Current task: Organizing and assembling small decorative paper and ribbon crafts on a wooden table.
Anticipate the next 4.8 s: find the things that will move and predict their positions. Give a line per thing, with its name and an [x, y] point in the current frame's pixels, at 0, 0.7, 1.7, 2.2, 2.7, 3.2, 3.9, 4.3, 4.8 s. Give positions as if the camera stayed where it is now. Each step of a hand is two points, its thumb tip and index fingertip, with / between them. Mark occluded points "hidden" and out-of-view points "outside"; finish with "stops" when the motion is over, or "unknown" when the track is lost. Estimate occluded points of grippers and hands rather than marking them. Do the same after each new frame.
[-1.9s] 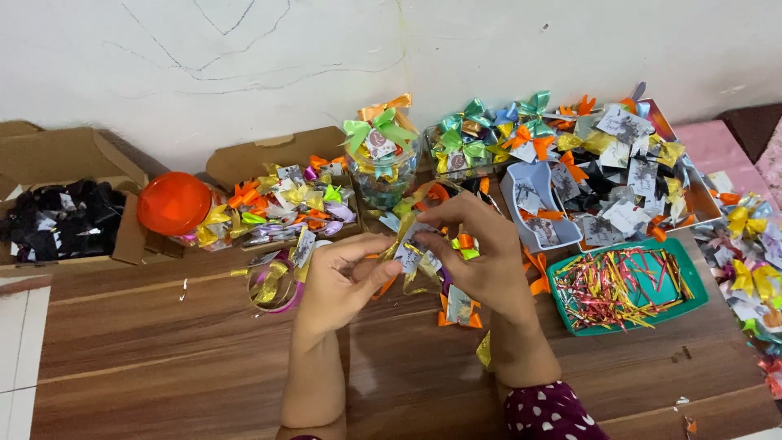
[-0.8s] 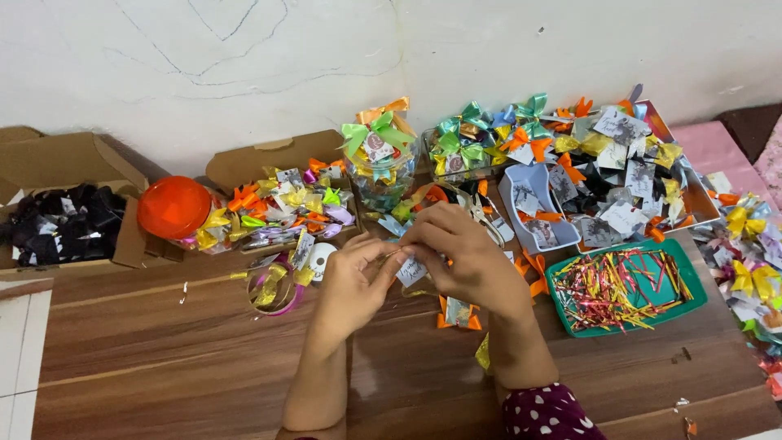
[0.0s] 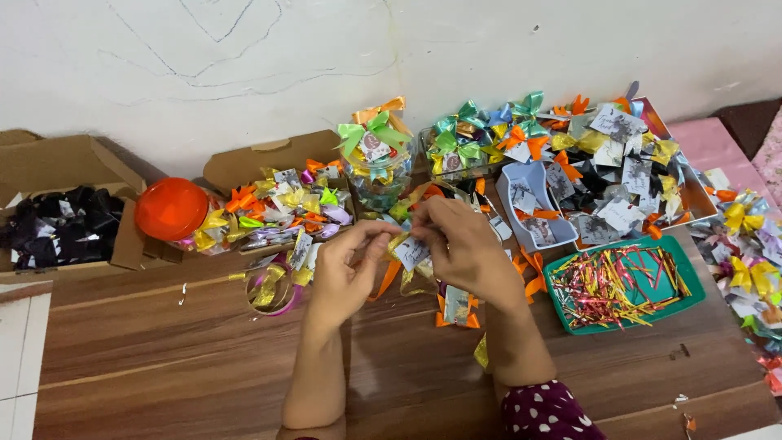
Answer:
gold ribbon bow with paper tag: [407, 248] [400, 245] [402, 249] [396, 246] [391, 225] [379, 237] [402, 246] [412, 241] [609, 120]
left hand: [386, 236]/[399, 231] [394, 242]/[392, 230] [399, 244]/[390, 230] [390, 232]/[387, 232] [376, 231]/[385, 200] [364, 225]/[358, 204] [399, 236]/[400, 235] [387, 227]/[395, 220] [362, 231]/[366, 219]
right hand: [418, 227]/[415, 236] [408, 227]/[404, 232] [406, 231]/[399, 201] [402, 243]/[398, 188] [407, 235]/[401, 220] [398, 276]/[393, 274] [410, 225]/[405, 200] [427, 216]/[418, 213] [641, 118]/[653, 102]

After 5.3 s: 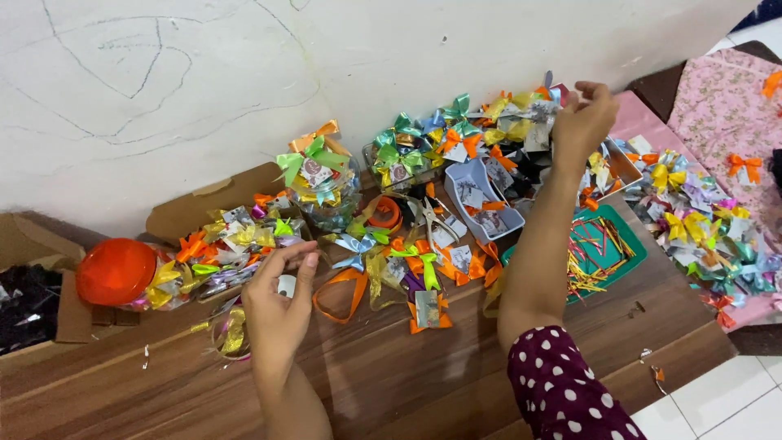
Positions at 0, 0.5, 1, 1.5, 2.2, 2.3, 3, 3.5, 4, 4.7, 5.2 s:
light blue ribbon bow: [354, 251] [354, 251] [354, 251] [354, 251] [354, 251] [354, 251] [354, 251] [323, 284] [303, 245] [293, 285] [294, 295]
lime green bow with paper tag: hidden hidden hidden [360, 218] [383, 216] [376, 222] stops
left hand: [311, 256]/[315, 246] [277, 252]/[283, 241] [254, 262]/[259, 253] [264, 263]/[269, 256] [272, 259]/[278, 251] [273, 259]/[280, 251] [275, 260]/[279, 252] [275, 260]/[280, 252] [287, 254]/[288, 245] [328, 281]/[325, 264] [338, 290]/[337, 283]
right hand: [576, 92]/[577, 86] [395, 200]/[386, 192] [377, 235]/[377, 222] [385, 247]/[387, 243] [374, 233]/[369, 217] [384, 250]/[377, 245] [341, 254]/[330, 248] [351, 279]/[321, 270] [328, 238]/[327, 237] [350, 269]/[343, 251] [349, 291]/[342, 258]

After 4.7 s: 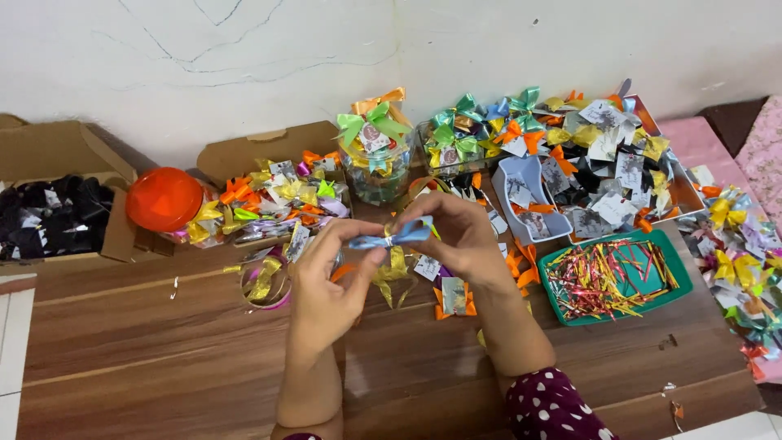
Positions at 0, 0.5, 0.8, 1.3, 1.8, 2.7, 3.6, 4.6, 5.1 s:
light blue ribbon bow: [390, 240] [401, 248] [409, 248] [418, 252] [426, 246] [416, 257] [414, 248] [427, 253] [445, 281]
left hand: [381, 248]/[380, 232] [390, 259]/[393, 252] [386, 256]/[397, 254] [397, 260]/[396, 255] [399, 252]/[396, 239] [395, 239]/[388, 246] [394, 240]/[395, 233] [396, 252]/[398, 248] [423, 282]/[420, 277]
right hand: [402, 241]/[400, 222] [401, 262]/[404, 229] [407, 263]/[404, 230] [413, 277]/[409, 211] [408, 261]/[424, 166] [398, 277]/[394, 248] [412, 236]/[404, 213] [418, 251]/[419, 183] [421, 244]/[412, 198]

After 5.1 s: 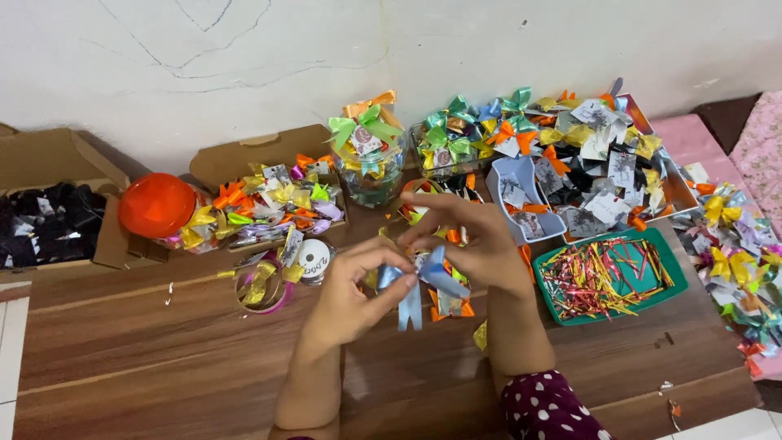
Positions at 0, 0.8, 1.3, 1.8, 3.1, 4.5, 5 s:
light blue ribbon bow: [415, 277] [399, 253] [390, 237] [381, 233] [398, 231] [380, 230] [382, 226]
left hand: [414, 282]/[412, 277] [395, 257]/[396, 253] [387, 238]/[385, 240] [380, 237]/[376, 237] [399, 240]/[398, 231] [377, 232]/[380, 228] [379, 229]/[379, 225]
right hand: [411, 244]/[401, 197] [427, 263]/[406, 274] [397, 253]/[413, 182] [394, 253]/[417, 200] [421, 218]/[417, 205] [404, 227]/[396, 201] [392, 243]/[399, 252]

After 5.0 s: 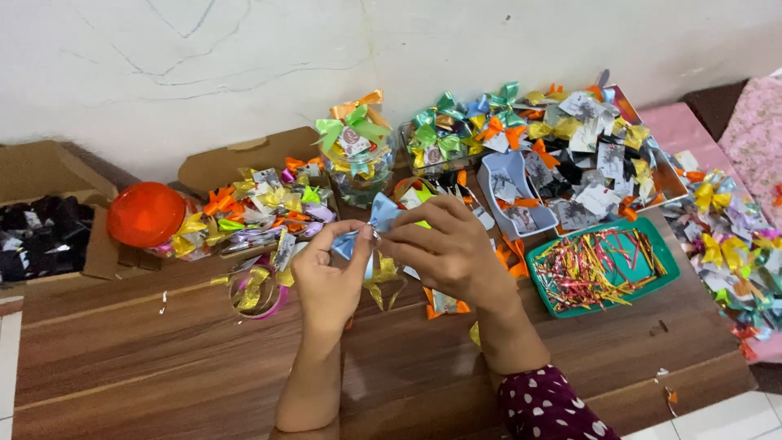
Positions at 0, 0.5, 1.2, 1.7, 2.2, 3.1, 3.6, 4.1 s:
grey printed photo tag: hidden hidden [524, 158] [455, 220] [416, 255] [424, 227] [515, 164] hidden
left hand: [367, 232]/[368, 228] [372, 236]/[371, 233] [371, 238]/[371, 232] [368, 237]/[367, 233] [363, 237]/[363, 237] [365, 247]/[365, 243] [363, 232]/[360, 230] [358, 232]/[357, 226]
right hand: [380, 245]/[387, 254] [505, 206]/[508, 186] [546, 149]/[542, 135] [482, 218]/[488, 187] [444, 242]/[436, 222] [427, 242]/[414, 195] [524, 183]/[523, 165] [521, 195]/[502, 196]

